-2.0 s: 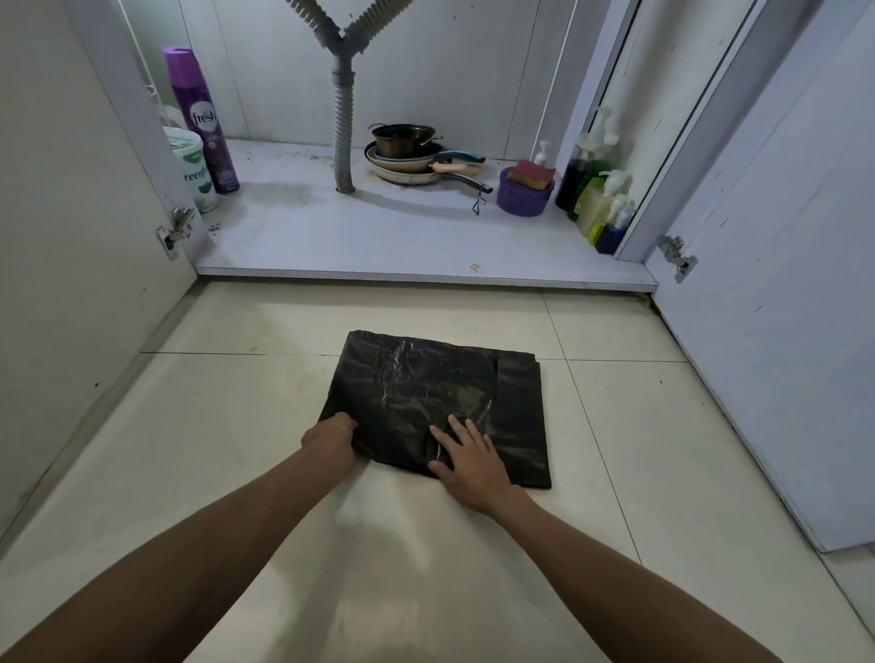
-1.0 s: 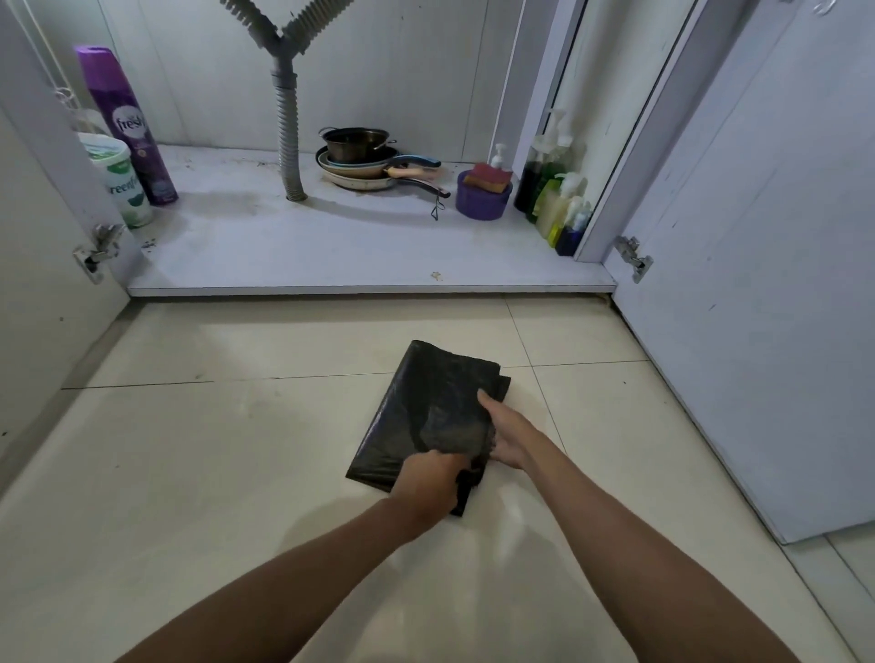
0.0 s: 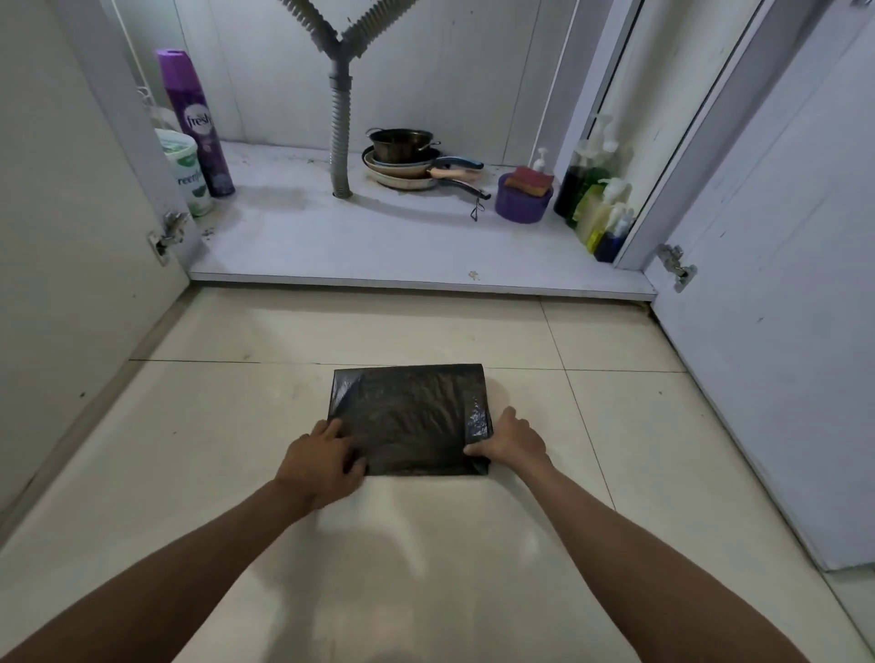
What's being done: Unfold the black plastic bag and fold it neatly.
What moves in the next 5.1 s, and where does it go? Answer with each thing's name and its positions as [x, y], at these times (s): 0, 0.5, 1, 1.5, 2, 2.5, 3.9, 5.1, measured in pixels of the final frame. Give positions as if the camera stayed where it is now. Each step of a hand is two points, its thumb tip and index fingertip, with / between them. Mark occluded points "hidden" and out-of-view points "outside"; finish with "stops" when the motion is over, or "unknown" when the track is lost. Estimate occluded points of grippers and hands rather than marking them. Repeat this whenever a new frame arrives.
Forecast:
black plastic bag: [409, 418] [403, 416] [405, 418] [403, 419] [405, 432] [405, 359] [364, 269] [361, 233]
left hand: [364, 459]/[350, 455] [356, 418]/[347, 414] [387, 392]/[385, 369] [351, 388]/[335, 364] [348, 405]/[336, 408] [336, 356]/[333, 328] [300, 241]/[296, 248] [318, 226]/[304, 213]
right hand: [462, 450]/[505, 419] [438, 401]/[452, 361] [410, 390]/[418, 366] [453, 386]/[483, 369] [446, 420]/[463, 418] [447, 370]/[456, 359] [414, 266]/[413, 276] [397, 227]/[419, 217]

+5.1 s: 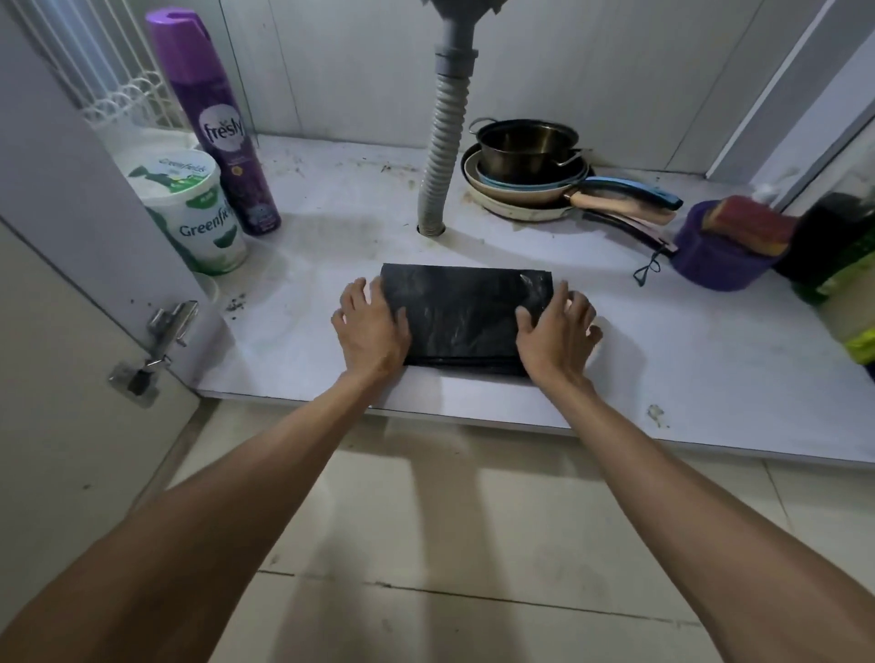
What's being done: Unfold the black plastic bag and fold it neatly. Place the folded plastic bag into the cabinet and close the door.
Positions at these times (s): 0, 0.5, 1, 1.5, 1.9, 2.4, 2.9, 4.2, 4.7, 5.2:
black plastic bag: [463, 316] [467, 315] [465, 314] [466, 312] [481, 318] stops
beige cabinet door: [62, 410] [62, 410] [62, 410] [62, 410] [62, 410] [62, 410] [62, 410] outside [177, 406] [302, 331]
left hand: [398, 308]/[377, 282] [426, 324]/[415, 289] [450, 296]/[450, 271] [399, 303]/[377, 277] [443, 376]/[377, 332] [512, 541]/[435, 425] unknown
right hand: [523, 310]/[559, 291] [503, 328]/[526, 303] [481, 301]/[486, 279] [516, 295]/[548, 276] [531, 378]/[586, 350] [631, 544]/[689, 497] unknown

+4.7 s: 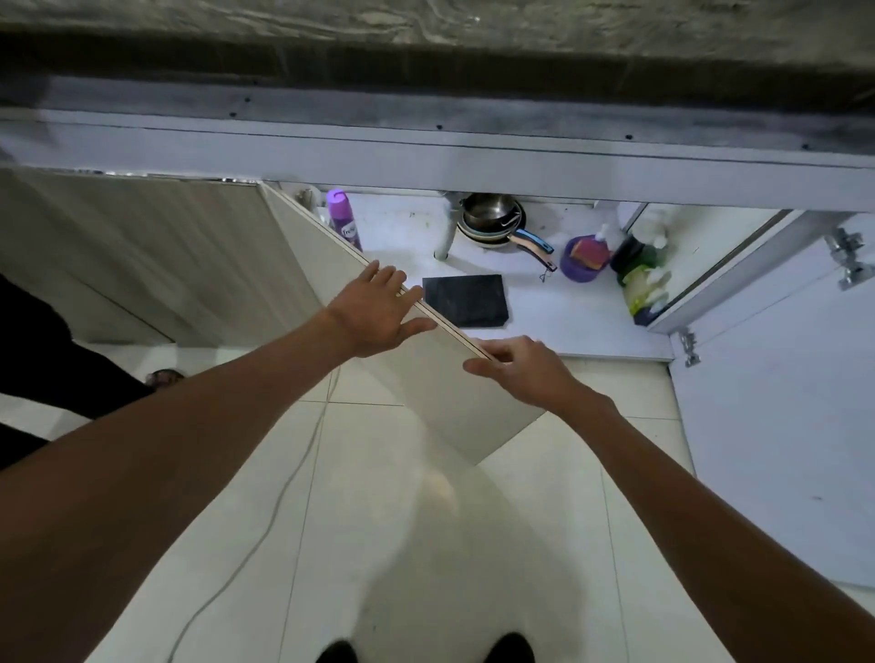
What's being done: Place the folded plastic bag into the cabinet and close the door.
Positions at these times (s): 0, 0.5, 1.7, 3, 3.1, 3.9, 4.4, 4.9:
beige cabinet door: [403, 349] [412, 328] [418, 309] [424, 294] stops
cabinet door with pale lavender inner face: [793, 410] [793, 410] [793, 410] [812, 414] [813, 412] [759, 386] [689, 337] [663, 308]
left hand: [435, 321]/[412, 289] [479, 270]/[448, 244] [492, 207]/[496, 128] outside outside outside/[823, 425] [733, 278]/[685, 234] [714, 215]/[701, 125]
right hand: [462, 359]/[461, 350] [525, 275]/[521, 260] [528, 196]/[570, 127] outside outside outside/[862, 368] [732, 273]/[749, 186] [693, 219]/[752, 140]

